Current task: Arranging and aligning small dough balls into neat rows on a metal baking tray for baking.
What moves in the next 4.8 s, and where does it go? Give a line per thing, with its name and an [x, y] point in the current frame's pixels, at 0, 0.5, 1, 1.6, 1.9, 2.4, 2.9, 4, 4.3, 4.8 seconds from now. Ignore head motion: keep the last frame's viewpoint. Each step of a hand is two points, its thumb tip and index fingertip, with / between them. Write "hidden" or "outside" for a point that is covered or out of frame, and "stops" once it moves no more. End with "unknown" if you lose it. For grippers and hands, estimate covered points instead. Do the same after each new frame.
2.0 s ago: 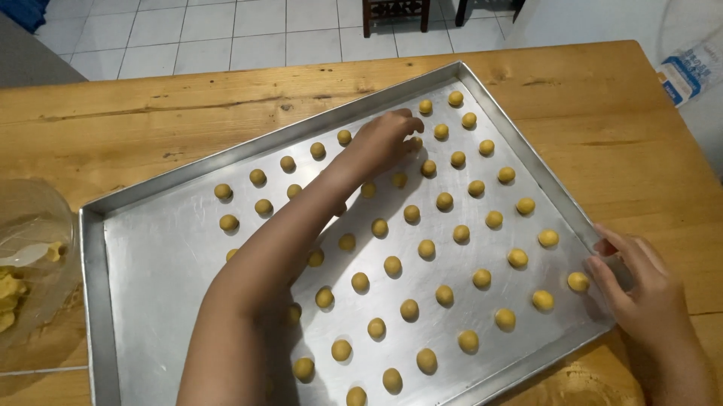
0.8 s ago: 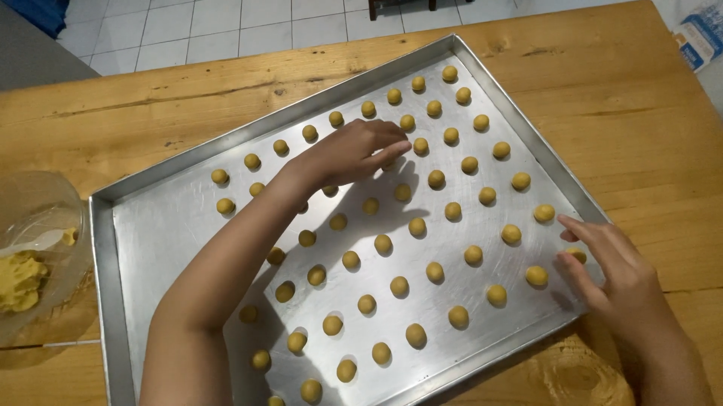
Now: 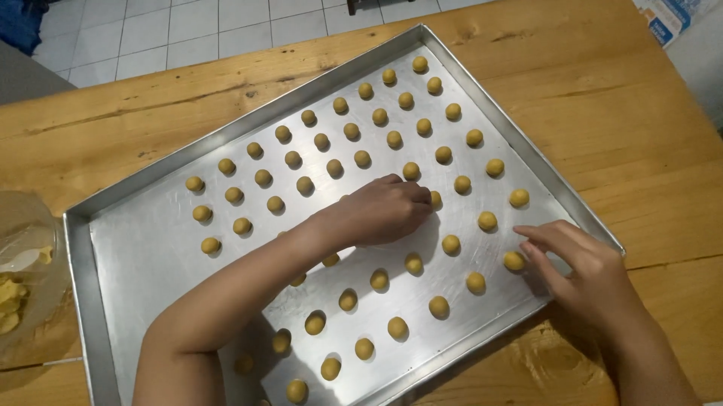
left hand: [418, 212]/[425, 212] [432, 250]/[425, 252] [441, 266]/[426, 270] [439, 228]/[425, 239] [390, 173]/[390, 187] [365, 171]/[384, 179] [402, 305]/[414, 310] [401, 262]/[400, 273] [433, 249]/[433, 254] [374, 217]/[367, 231]

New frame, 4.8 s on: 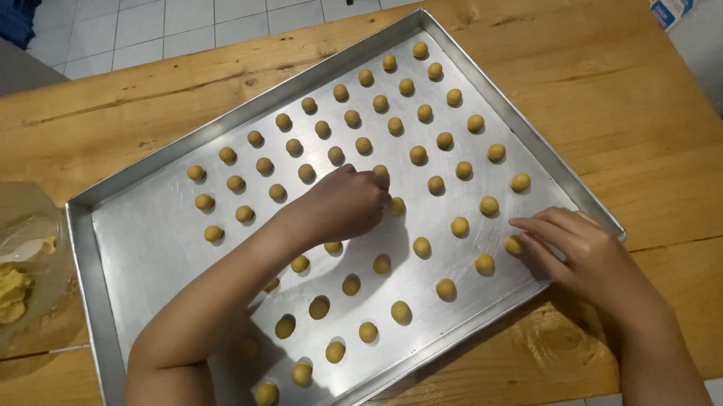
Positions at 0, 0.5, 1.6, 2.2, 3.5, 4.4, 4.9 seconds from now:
metal baking tray: [324, 210] [324, 210] [324, 210] [324, 210] [309, 238] [341, 228] [341, 228]
yellow dough ball: [396, 206] [445, 251] stops
yellow dough ball: [381, 173] [378, 175] [440, 205] stops
left hand: [375, 203]/[368, 217] [362, 196]/[353, 209] [346, 148]/[342, 163] [323, 102]/[343, 98] [105, 384]/[97, 384] [208, 405]/[229, 268] [306, 242]/[303, 206]
right hand: [520, 242]/[514, 224] [521, 241]/[511, 224] [519, 242]/[506, 226] [521, 239]/[506, 223] [455, 348]/[462, 339] [601, 277]/[512, 170] [555, 100]/[544, 76]

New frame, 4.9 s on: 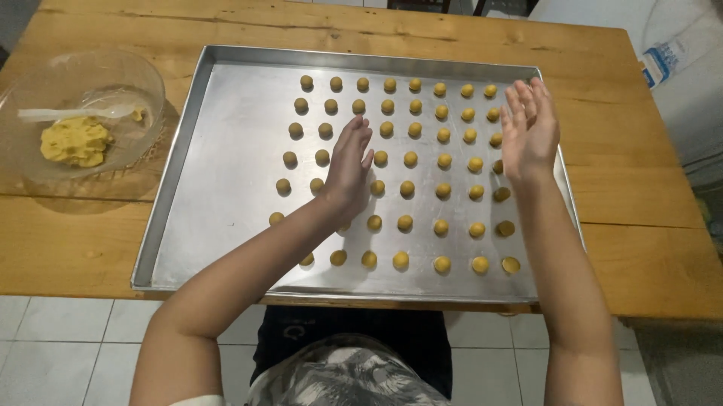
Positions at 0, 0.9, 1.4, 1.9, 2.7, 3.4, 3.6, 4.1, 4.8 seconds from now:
yellow dough ball: [401, 261] [401, 261] [401, 261] [401, 261] [401, 261] [401, 261] [401, 261] [405, 256] [410, 248]
left hand: [369, 127]/[360, 119] [409, 48]/[414, 60] [409, 49]/[412, 62] [401, 45]/[406, 53] [398, 134]/[400, 141] [404, 139]/[405, 144] [399, 130]/[400, 132] [401, 184]/[399, 187] [409, 208]/[405, 205]
right hand: [539, 91]/[536, 79] [434, 58]/[426, 69] [426, 61]/[419, 70] [464, 56]/[444, 58] [444, 146]/[429, 148] [436, 145]/[422, 148] [455, 137]/[438, 140] [458, 202]/[435, 194] [437, 223]/[421, 210]

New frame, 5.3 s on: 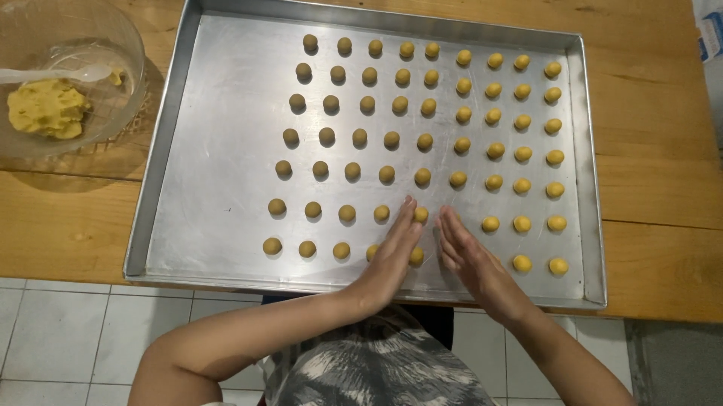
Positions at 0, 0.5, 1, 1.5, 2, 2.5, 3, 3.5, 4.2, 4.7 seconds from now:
left hand: [418, 222]/[413, 202] [406, 229]/[422, 215] [410, 225]/[417, 221] [396, 201]/[413, 175] [400, 198]/[405, 168] [399, 205]/[404, 175] [390, 198]/[399, 173] [345, 149]/[353, 128] [246, 169]/[258, 124] [381, 91]/[394, 60]
right hand: [465, 237]/[445, 206] [418, 273]/[418, 251] [411, 262]/[411, 248] [512, 213]/[517, 170] [493, 104]/[486, 102] [492, 99]/[479, 99] [456, 178]/[455, 138] [442, 299]/[434, 301] [443, 308]/[441, 264] [429, 251]/[439, 198]

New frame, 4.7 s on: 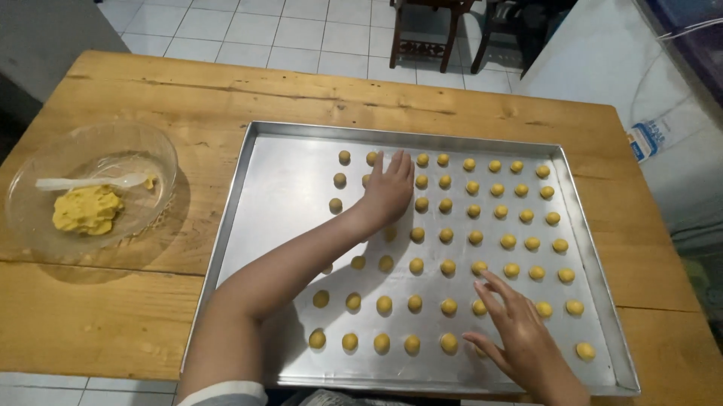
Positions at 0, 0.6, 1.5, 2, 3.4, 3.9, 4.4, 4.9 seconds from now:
left hand: [401, 185]/[411, 160] [411, 138]/[410, 144] [407, 126]/[412, 141] [400, 126]/[404, 135] [405, 175]/[407, 186] [409, 178]/[410, 191] [406, 180]/[406, 191] [398, 195]/[404, 207]
right hand: [467, 338]/[476, 285] [452, 142]/[441, 153] [426, 137]/[419, 147] [466, 125]/[449, 133] [442, 187]/[433, 190] [430, 196]/[422, 198] [437, 193]/[426, 194] [456, 210]/[436, 207]

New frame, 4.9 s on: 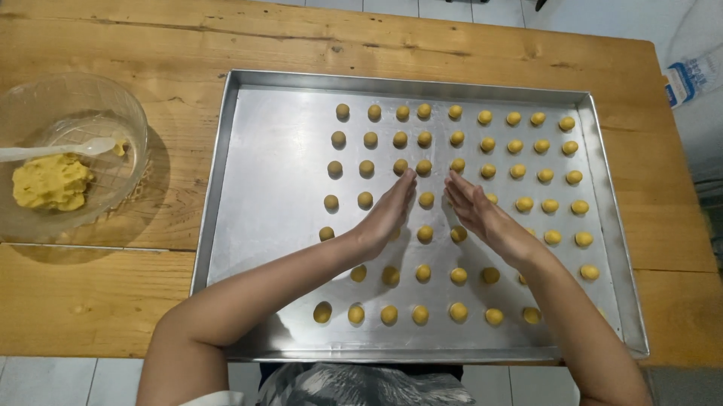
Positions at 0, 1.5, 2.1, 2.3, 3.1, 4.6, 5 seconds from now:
left hand: [413, 164]/[416, 173] [416, 235]/[424, 229] [424, 250]/[430, 234] [419, 282]/[431, 259] [424, 304]/[434, 282] [372, 127]/[377, 117] [387, 89]/[391, 97]
right hand: [479, 180]/[452, 172] [458, 246]/[458, 229] [461, 246]/[457, 227] [457, 277]/[447, 259] [476, 288]/[449, 270] [495, 130]/[459, 126] [444, 94]/[430, 98]

